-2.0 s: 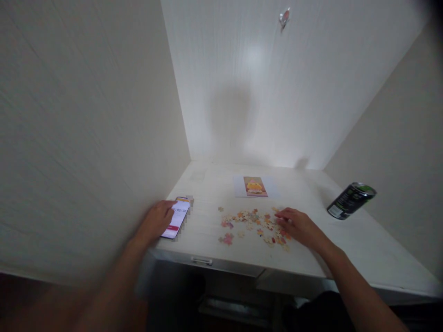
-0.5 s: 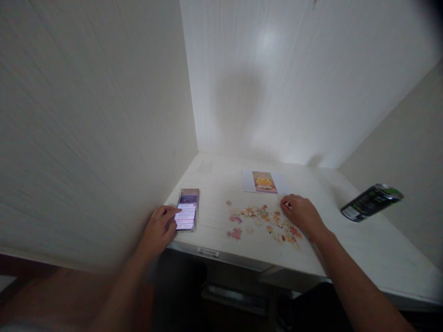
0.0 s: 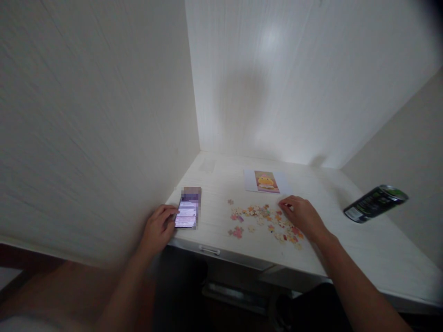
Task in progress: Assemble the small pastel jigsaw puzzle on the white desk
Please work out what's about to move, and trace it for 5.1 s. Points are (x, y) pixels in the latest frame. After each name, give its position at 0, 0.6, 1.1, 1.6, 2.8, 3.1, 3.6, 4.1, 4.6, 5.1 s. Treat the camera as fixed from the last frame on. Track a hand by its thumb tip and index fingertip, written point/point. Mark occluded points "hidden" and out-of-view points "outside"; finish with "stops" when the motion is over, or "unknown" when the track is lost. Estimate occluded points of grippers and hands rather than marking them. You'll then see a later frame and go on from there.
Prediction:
pastel puzzle piece: (284, 205) (281, 202) (273, 201) (280, 202) (280, 202) (280, 202) (280, 202) hidden hidden hidden
left hand: (174, 219)/(180, 214) (173, 218)/(178, 211) (191, 229)/(183, 206) (188, 222)/(178, 203) (189, 222)/(181, 205) (189, 220)/(181, 205) (189, 219)/(182, 205) (188, 218)/(181, 205) (181, 222)/(181, 216) (184, 221)/(183, 213)
right hand: (283, 205)/(280, 206) (283, 203)/(278, 204) (277, 205)/(271, 204) (289, 218)/(286, 218) (294, 215)/(289, 220) (297, 215)/(292, 217) (307, 221)/(294, 217) (264, 209)/(257, 205) (258, 210)/(252, 207) (256, 208)/(252, 206)

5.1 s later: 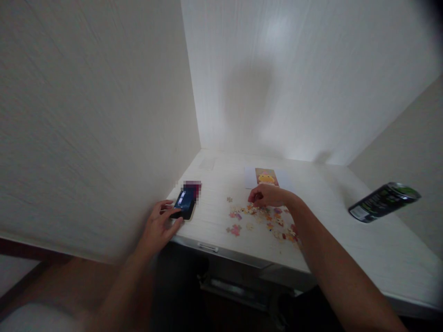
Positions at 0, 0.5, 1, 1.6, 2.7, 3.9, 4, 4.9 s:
yellow-orange puzzle piece: (251, 202) (252, 196) (248, 190) (245, 193) hidden hidden hidden (248, 191)
left hand: (182, 218)/(181, 210) (184, 209)/(185, 199) (187, 210)/(188, 198) (185, 210)/(185, 199) (232, 208)/(235, 206) (237, 207)/(238, 207) stops
right hand: (256, 206)/(251, 204) (256, 200)/(252, 198) (249, 188)/(246, 189) (254, 198)/(248, 194) (241, 208)/(236, 203) (247, 201)/(245, 202) (249, 206)/(247, 204) (258, 202)/(255, 201)

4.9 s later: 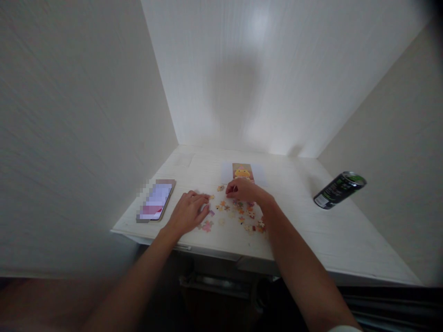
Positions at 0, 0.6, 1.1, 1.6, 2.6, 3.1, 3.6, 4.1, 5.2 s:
left hand: (208, 207)/(210, 205) (215, 205)/(217, 201) (229, 208)/(232, 206) (224, 203)/(227, 202) (219, 214)/(223, 212) (221, 218)/(224, 221) (226, 226)/(230, 225) (234, 276)/(245, 272) (231, 236)/(236, 233)
right hand: (231, 198)/(229, 197) (241, 209)/(235, 204) (241, 204)/(237, 204) (237, 211)/(232, 208) (235, 219)/(229, 217) (234, 209)/(229, 211) (251, 228)/(246, 226) (250, 234)/(247, 234) (252, 228)/(246, 226)

